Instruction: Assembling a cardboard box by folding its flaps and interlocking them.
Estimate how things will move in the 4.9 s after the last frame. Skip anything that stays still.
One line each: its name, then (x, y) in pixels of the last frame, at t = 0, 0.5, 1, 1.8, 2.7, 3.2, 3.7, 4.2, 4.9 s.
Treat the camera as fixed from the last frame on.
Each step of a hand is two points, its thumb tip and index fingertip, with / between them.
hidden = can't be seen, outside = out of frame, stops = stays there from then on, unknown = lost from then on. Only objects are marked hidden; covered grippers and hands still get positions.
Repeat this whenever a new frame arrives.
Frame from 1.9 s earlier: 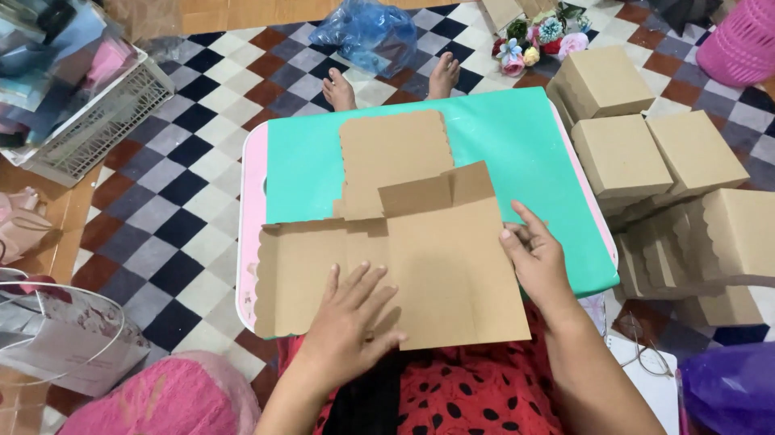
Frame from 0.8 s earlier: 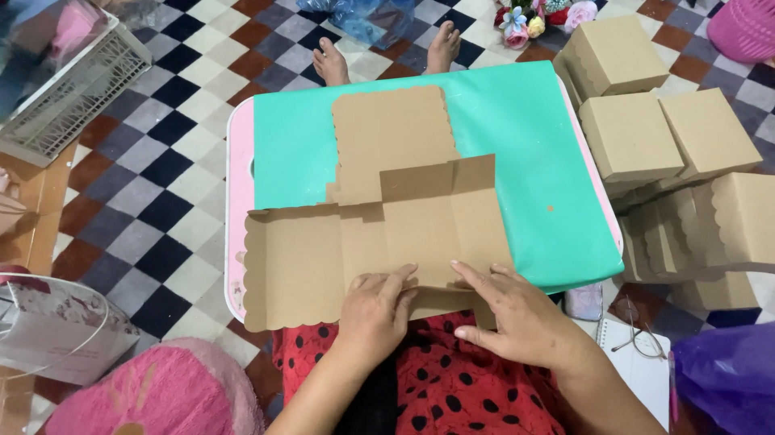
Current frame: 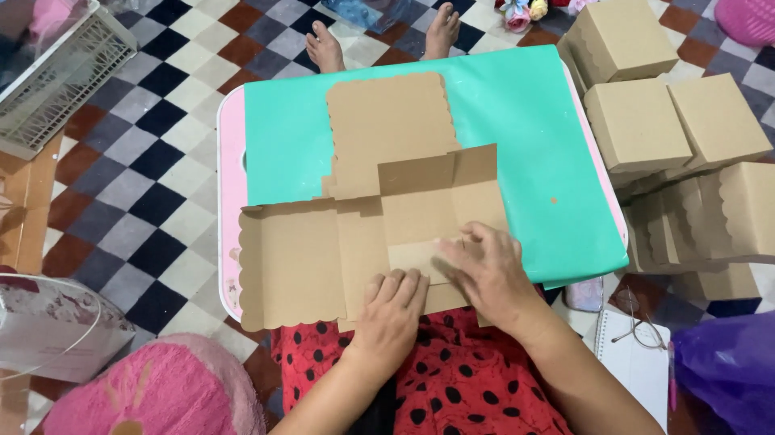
brown scalloped cardboard box: (380, 240) (379, 241) (382, 240) (380, 238) (378, 236) (392, 242) (430, 231) stops
left hand: (406, 301)/(423, 275) (422, 316)/(412, 278) (403, 311)/(394, 286) (408, 301)/(393, 285) (451, 307)/(432, 277) (351, 331)/(326, 293) (319, 318)/(345, 292) (324, 331)/(343, 313) (368, 322)/(358, 309)
right hand: (442, 269)/(440, 246) (483, 274)/(459, 281) (499, 346)/(491, 269) (489, 254)/(502, 220) (482, 274)/(489, 246) (516, 250)/(520, 230) (458, 313)/(477, 281) (448, 309)/(432, 302) (429, 273)/(427, 249)

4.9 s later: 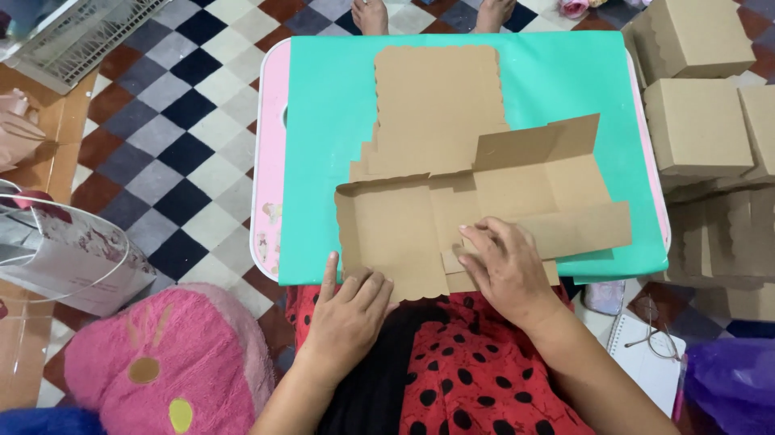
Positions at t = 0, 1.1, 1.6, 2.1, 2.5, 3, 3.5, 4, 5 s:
brown scalloped cardboard box: (472, 217) (475, 215) (477, 213) (476, 213) (474, 212) (472, 213) (432, 190) (436, 197) (439, 218)
left hand: (397, 297)/(388, 283) (393, 266)/(374, 258) (359, 272)/(345, 250) (361, 303)/(356, 286) (359, 274)/(338, 259) (347, 270)/(347, 260) (350, 225)/(332, 191) (416, 259)/(444, 239) (443, 288)/(465, 260)
right hand: (462, 255)/(464, 231) (416, 274)/(405, 272) (443, 263)/(431, 271) (448, 262)/(435, 275) (447, 261)/(434, 275) (544, 272)/(592, 237) (541, 286)/(545, 286) (537, 281)/(539, 273) (562, 234)/(592, 199)

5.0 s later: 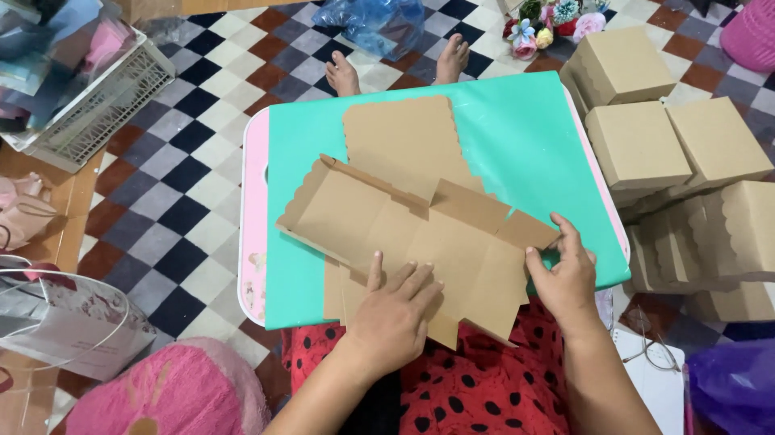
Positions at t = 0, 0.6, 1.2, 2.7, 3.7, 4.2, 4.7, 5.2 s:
brown scalloped cardboard box: (414, 248) (410, 249) (390, 243) (374, 260) (382, 261) (379, 265) (384, 263) (384, 271)
left hand: (421, 314)/(439, 284) (423, 313)/(435, 287) (434, 290)/(437, 286) (426, 306)/(418, 307) (430, 313)/(412, 325) (429, 316)/(424, 323) (432, 314)/(426, 324) (435, 320)/(431, 328)
right hand: (531, 252)/(553, 216) (532, 250)/(548, 228) (494, 277)/(494, 254) (438, 305)/(445, 297) (442, 311)/(450, 310) (443, 311)/(447, 304) (450, 317)/(457, 314) (449, 316)/(454, 313)

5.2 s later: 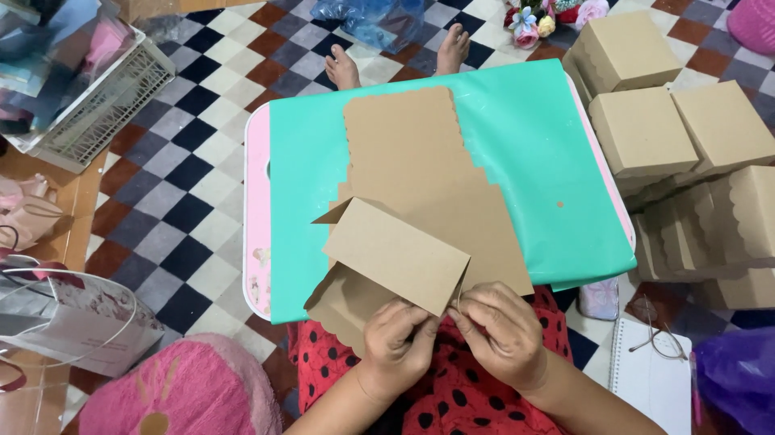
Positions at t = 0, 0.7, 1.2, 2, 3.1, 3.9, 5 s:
brown scalloped cardboard box: (385, 266) (394, 263) (386, 250) (452, 254) (482, 247) (490, 246) (415, 179)
left hand: (437, 314)/(433, 322) (443, 318)/(449, 308) (396, 295)/(386, 292) (352, 280)/(320, 239) (462, 345)/(366, 259) (410, 280)/(415, 252) (400, 285)/(402, 287)
right hand: (451, 309)/(456, 307) (462, 313)/(460, 301) (445, 302)/(498, 261) (522, 258)/(511, 227) (515, 189)/(498, 167) (446, 310)/(449, 270) (426, 294)/(430, 256)

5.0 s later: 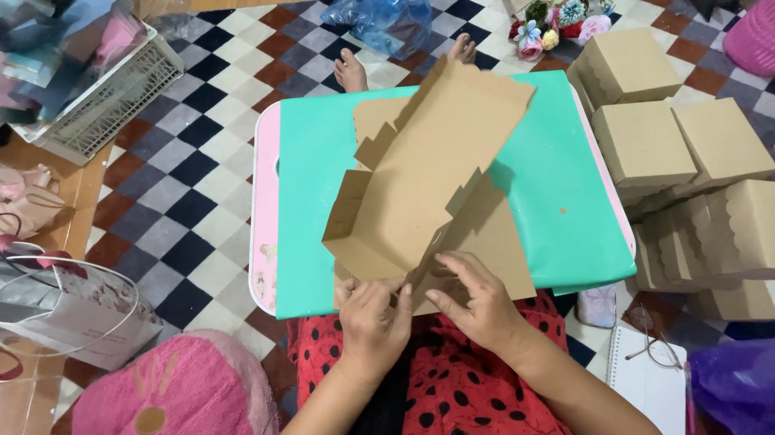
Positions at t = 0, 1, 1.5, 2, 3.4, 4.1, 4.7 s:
brown scalloped cardboard box: (424, 181) (366, 210) (356, 187) (323, 180) (322, 190) (323, 187) (354, 177)
left hand: (405, 284)/(407, 287) (417, 299)/(418, 282) (390, 297)/(380, 270) (398, 308)/(384, 301) (395, 310)/(389, 309) (398, 307)/(393, 301) (403, 305)/(401, 298)
right hand: (431, 295)/(435, 258) (431, 252)/(432, 268) (423, 293)/(422, 259) (412, 302)/(418, 261) (410, 307)/(419, 282) (410, 305)/(419, 284) (418, 304)/(432, 271)

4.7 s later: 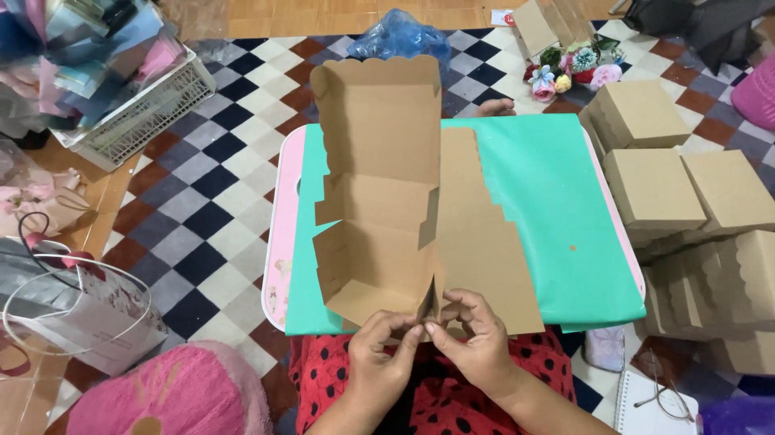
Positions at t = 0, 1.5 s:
brown scalloped cardboard box: (378, 199) (408, 209)

